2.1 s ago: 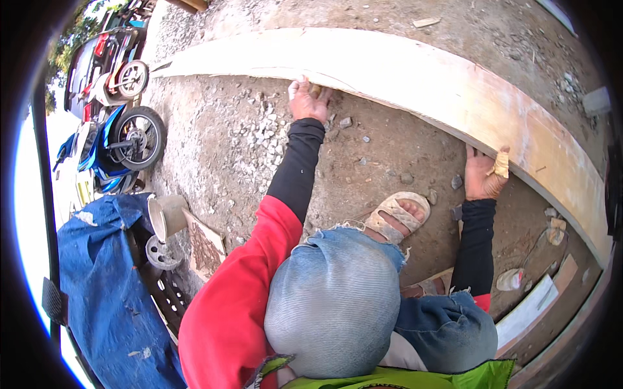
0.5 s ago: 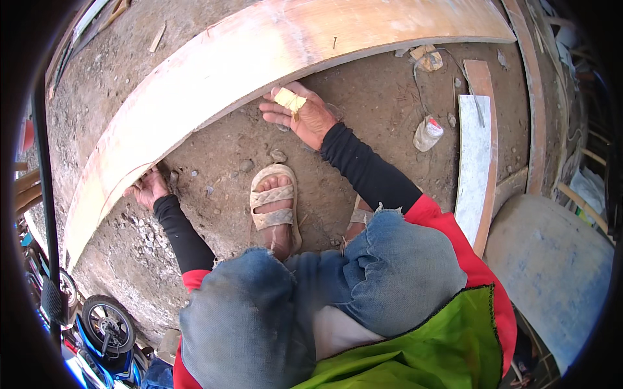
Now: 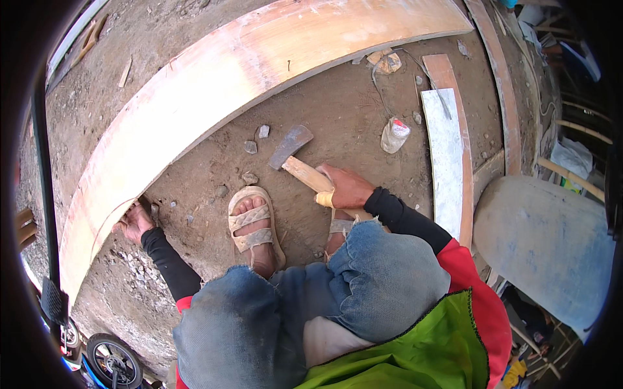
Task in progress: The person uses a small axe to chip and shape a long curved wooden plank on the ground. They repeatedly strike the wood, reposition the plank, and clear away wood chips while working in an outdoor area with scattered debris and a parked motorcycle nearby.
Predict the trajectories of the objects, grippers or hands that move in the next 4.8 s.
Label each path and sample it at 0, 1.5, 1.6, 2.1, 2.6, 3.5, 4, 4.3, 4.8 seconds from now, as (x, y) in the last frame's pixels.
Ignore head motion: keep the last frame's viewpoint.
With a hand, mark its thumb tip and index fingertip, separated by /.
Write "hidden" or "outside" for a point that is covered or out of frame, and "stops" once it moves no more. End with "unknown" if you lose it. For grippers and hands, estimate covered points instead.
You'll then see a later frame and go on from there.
long curved wooden plank: (200, 92) (177, 113) (178, 112) (177, 113) (164, 125) (161, 135) stops
small axe with wooden handle: (310, 175) (346, 63) (361, 49) (362, 68) (466, 52) (363, 105) (351, 117) (357, 99) (337, 113)
left hand: (110, 223)/(112, 206) (113, 224)/(114, 206) (112, 224)/(113, 208) (118, 222)/(125, 209) (207, 97)/(189, 79) stops
right hand: (322, 199)/(319, 174) (361, 110)/(368, 73) (364, 105)/(376, 65) (374, 114)/(380, 77) (396, 98)/(434, 71) (346, 135)/(351, 129) (341, 143)/(335, 132) (354, 125)/(357, 105) (337, 121)/(323, 115)

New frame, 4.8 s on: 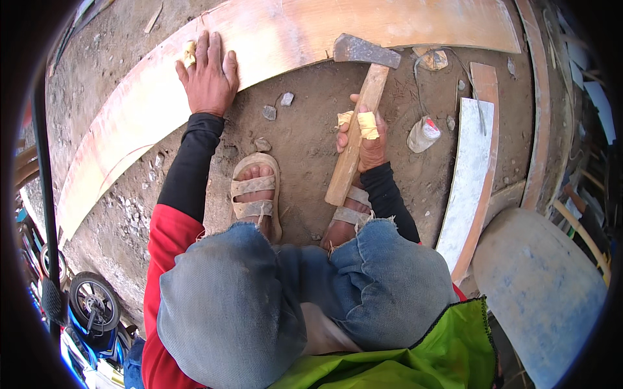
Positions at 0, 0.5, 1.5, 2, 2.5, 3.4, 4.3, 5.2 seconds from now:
small axe with wooden handle: (369, 97) (353, 100) (343, 105) (364, 85) (320, 136) (338, 76) (384, 77) (365, 65)
right hand: (368, 105)/(355, 96) (340, 110)/(329, 107) (373, 113)/(364, 95) (406, 89)/(386, 65) (328, 160)/(332, 126) (357, 108)/(356, 80) (365, 107)/(387, 83) (356, 95)/(373, 73)

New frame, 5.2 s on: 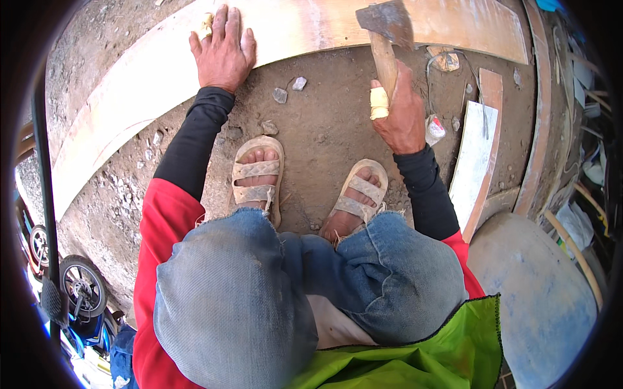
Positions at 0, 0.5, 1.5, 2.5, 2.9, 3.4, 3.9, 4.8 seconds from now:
long curved wooden plank: (180, 58) (176, 54) (197, 53) stops
small axe with wooden handle: (384, 58) (331, 136) (326, 163) (338, 158) (332, 158) (338, 160) (277, 112) (197, 101)
left hand: (248, 34)/(235, 10) (242, 33)/(232, 10) (401, 91)/(398, 85) (356, 88)/(360, 79) (333, 85)/(335, 74) (223, 82)/(221, 76) (180, 87)/(178, 84) (189, 93)/(184, 92)
right hand: (372, 86)/(391, 67) (331, 159)/(335, 149) (322, 182)/(327, 170) (331, 175)/(336, 168) (325, 176)/(332, 168) (339, 178)/(333, 162) (285, 145)/(287, 114) (232, 119)/(212, 92)

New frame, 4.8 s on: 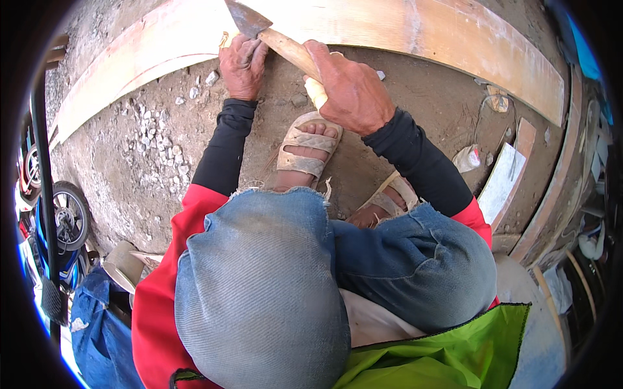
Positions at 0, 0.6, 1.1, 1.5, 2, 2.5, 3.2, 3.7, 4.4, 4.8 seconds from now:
long curved wooden plank: (292, 18) (292, 18) (254, 24) (251, 25) (269, 18) (252, 20) (258, 21) (261, 28) (246, 17) (220, 5)
small axe with wooden handle: (290, 51) (297, 52) (347, 65) (341, 75) (327, 79) (341, 35) (339, 40) (341, 39) (334, 39) (345, 15)
left hand: (266, 45)/(260, 42) (270, 43)/(266, 40) (168, 71)/(174, 67) (170, 62)/(175, 55) (150, 54)/(153, 49) (146, 57)/(157, 47) (152, 63)/(160, 43) (140, 69)/(156, 45) (141, 57)/(154, 35) (129, 59)/(147, 32)
right hand: (318, 82)/(311, 49) (314, 80)/(314, 50) (346, 95)/(354, 66) (342, 106)/(349, 78) (363, 103)/(349, 70) (352, 65)/(353, 33) (349, 70)/(353, 42) (348, 70)/(353, 39) (349, 71)/(351, 39) (358, 46)/(358, 15)

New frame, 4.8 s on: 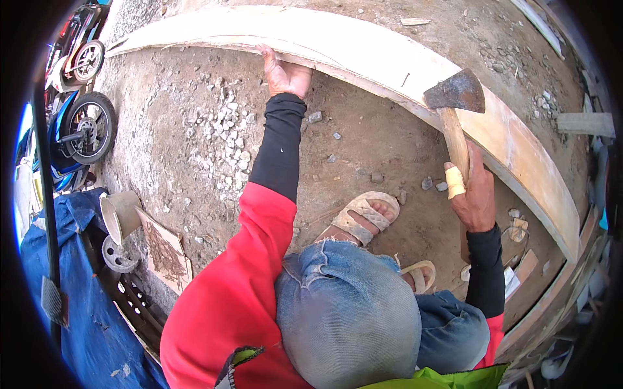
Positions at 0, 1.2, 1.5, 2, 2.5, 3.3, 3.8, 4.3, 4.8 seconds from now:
long curved wooden plank: (350, 51) (352, 54) (347, 48) (354, 35) (351, 39) (334, 56) (330, 60) (326, 62) (321, 62)
small axe with wooden handle: (454, 136) (450, 134) (447, 159) (426, 191) (481, 131) (493, 153) (493, 146) (494, 123) (433, 70)
left hand: (258, 45)/(280, 29) (260, 42)/(278, 32) (262, 43)/(282, 33) (277, 1)/(294, 9) outside/(288, 7) (222, 8)/(238, 13) (228, 9)/(243, 13) (230, 10)/(239, 18) (229, 12)/(243, 26)
right hand: (451, 165)/(461, 141) (446, 161)/(459, 141) (441, 184)/(452, 159) (430, 214)/(434, 191) (474, 152)/(492, 129) (485, 187)/(500, 155) (489, 174)/(501, 146) (489, 155)/(502, 128) (421, 100)/(444, 86)

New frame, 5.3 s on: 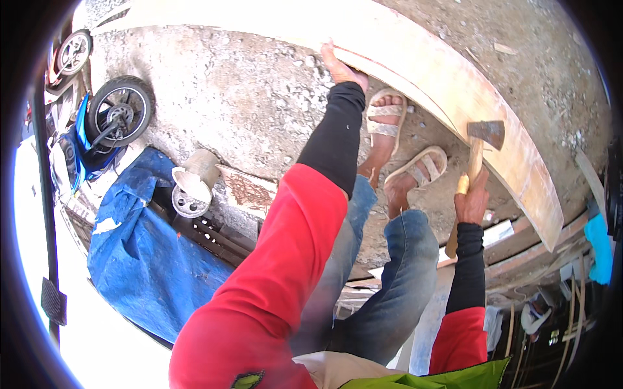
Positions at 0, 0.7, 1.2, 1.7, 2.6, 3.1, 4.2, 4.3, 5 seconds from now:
small axe with wooden handle: (476, 159) (421, 232) (382, 262) (379, 249) (391, 252) (425, 252) (444, 204) (437, 205) (262, 102)
left hand: (323, 40)/(340, 30) (342, 87)/(342, 81) (446, 150)/(442, 144) (475, 174)/(476, 166) (456, 179)/(457, 172) (283, 103)/(279, 100) (227, 200)/(226, 198) (216, 192)/(214, 189) (145, 127)/(145, 128)
right hand: (464, 179)/(478, 167) (412, 248)/(422, 241) (373, 266)/(377, 267) (365, 258)/(364, 255) (379, 261)/(375, 261) (415, 261)/(416, 261) (435, 226)/(451, 217) (427, 227)/(444, 218) (256, 122)/(270, 119)

